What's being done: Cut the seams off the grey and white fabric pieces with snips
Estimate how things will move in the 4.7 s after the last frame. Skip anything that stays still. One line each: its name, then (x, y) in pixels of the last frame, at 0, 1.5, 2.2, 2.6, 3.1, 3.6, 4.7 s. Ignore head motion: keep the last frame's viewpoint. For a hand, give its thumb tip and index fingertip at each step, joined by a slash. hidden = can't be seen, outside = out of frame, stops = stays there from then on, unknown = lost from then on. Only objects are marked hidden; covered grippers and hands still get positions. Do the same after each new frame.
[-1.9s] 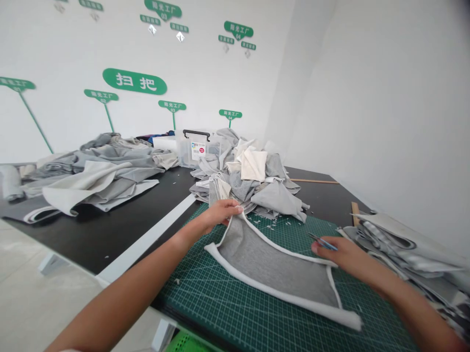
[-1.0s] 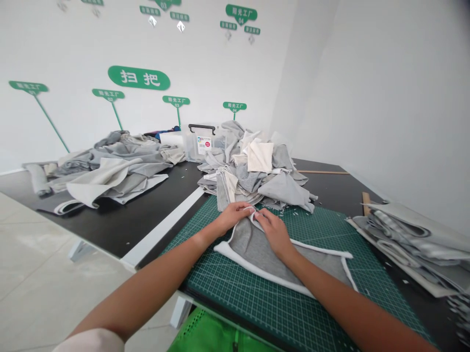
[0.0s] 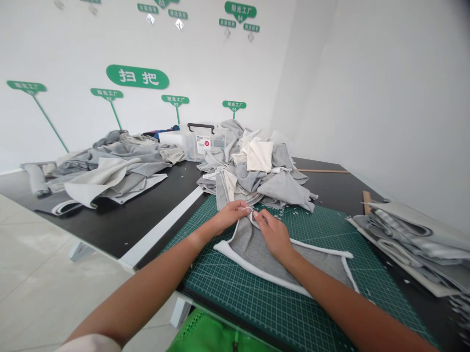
grey fabric piece with curled white edges: (278, 264) (276, 264) (276, 265) (277, 260) (254, 249) (275, 260) (264, 262)
blue thread snips: hidden hidden hidden (267, 214) (304, 242) (319, 246) (325, 231)
left hand: (252, 210)/(251, 211) (254, 213)/(254, 216) (254, 213)/(254, 217) (241, 213)/(246, 214) (213, 218)/(226, 218) (273, 245)/(276, 241) (305, 235)/(300, 237)
right hand: (257, 214)/(258, 223) (258, 214)/(259, 225) (260, 211)/(262, 225) (262, 214)/(267, 222) (297, 241)/(295, 239) (315, 247)/(311, 241) (314, 230)/(313, 237)

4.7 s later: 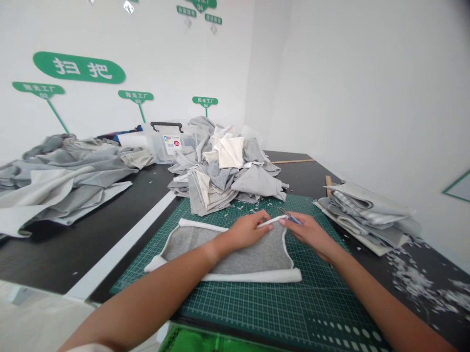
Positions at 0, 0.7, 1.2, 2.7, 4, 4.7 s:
left hand: (274, 226)/(271, 228) (274, 222)/(272, 227) (273, 222)/(274, 224) (273, 220)/(273, 221) (272, 216)/(272, 218) (273, 218)/(274, 223)

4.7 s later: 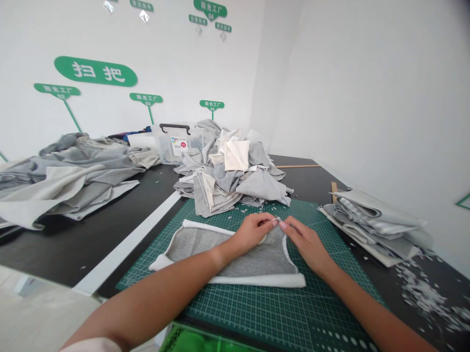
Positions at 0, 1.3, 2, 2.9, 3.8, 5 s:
grey fabric piece with curled white edges: (242, 264) (242, 264) (243, 264) (242, 265) (212, 229) (247, 241)
left hand: (278, 223)/(279, 227) (277, 222)/(279, 227) (278, 222)/(277, 229) (278, 222)/(279, 228) (268, 172)/(277, 177) (208, 156)/(214, 162)
right hand: (284, 225)/(287, 236) (281, 226)/(285, 237) (283, 225)/(289, 239) (282, 224)/(287, 235) (281, 224)/(295, 236) (320, 190)/(327, 210)

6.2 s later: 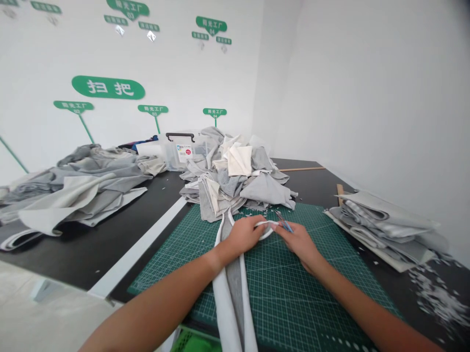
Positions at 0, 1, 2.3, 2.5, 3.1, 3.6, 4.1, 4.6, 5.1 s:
right hand: (274, 224)/(275, 232) (274, 225)/(274, 233) (273, 223)/(269, 223) (273, 222)/(272, 225) (278, 220)/(278, 235) (276, 221)/(278, 236) (273, 223)/(273, 230) (275, 223)/(273, 225) (275, 223)/(273, 226)

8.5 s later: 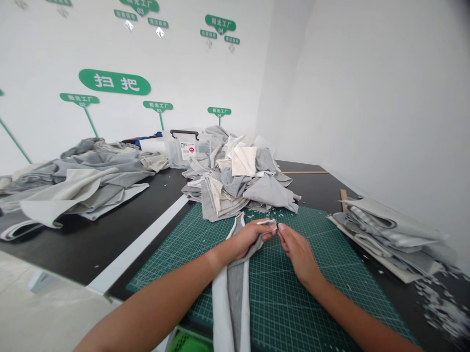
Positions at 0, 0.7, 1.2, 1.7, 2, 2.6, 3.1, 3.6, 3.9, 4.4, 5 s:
blue thread snips: (280, 233) (280, 234) (280, 234) (280, 232) (279, 230) (280, 231) (280, 231) (281, 231) (282, 231) (280, 232) (291, 231)
left hand: (277, 229)/(273, 234) (276, 228)/(273, 235) (277, 229)/(272, 237) (273, 221)/(269, 232) (276, 223)/(272, 233) (275, 219)/(275, 231) (279, 223)/(273, 235) stops
right hand: (282, 226)/(284, 243) (281, 226)/(284, 242) (281, 225)/(285, 242) (280, 225)/(282, 239) (281, 225)/(281, 239) (281, 225)/(282, 240) (280, 227)/(284, 242) (281, 226)/(286, 244) (283, 223)/(285, 239) (280, 225)/(284, 239) (290, 218)/(288, 233)

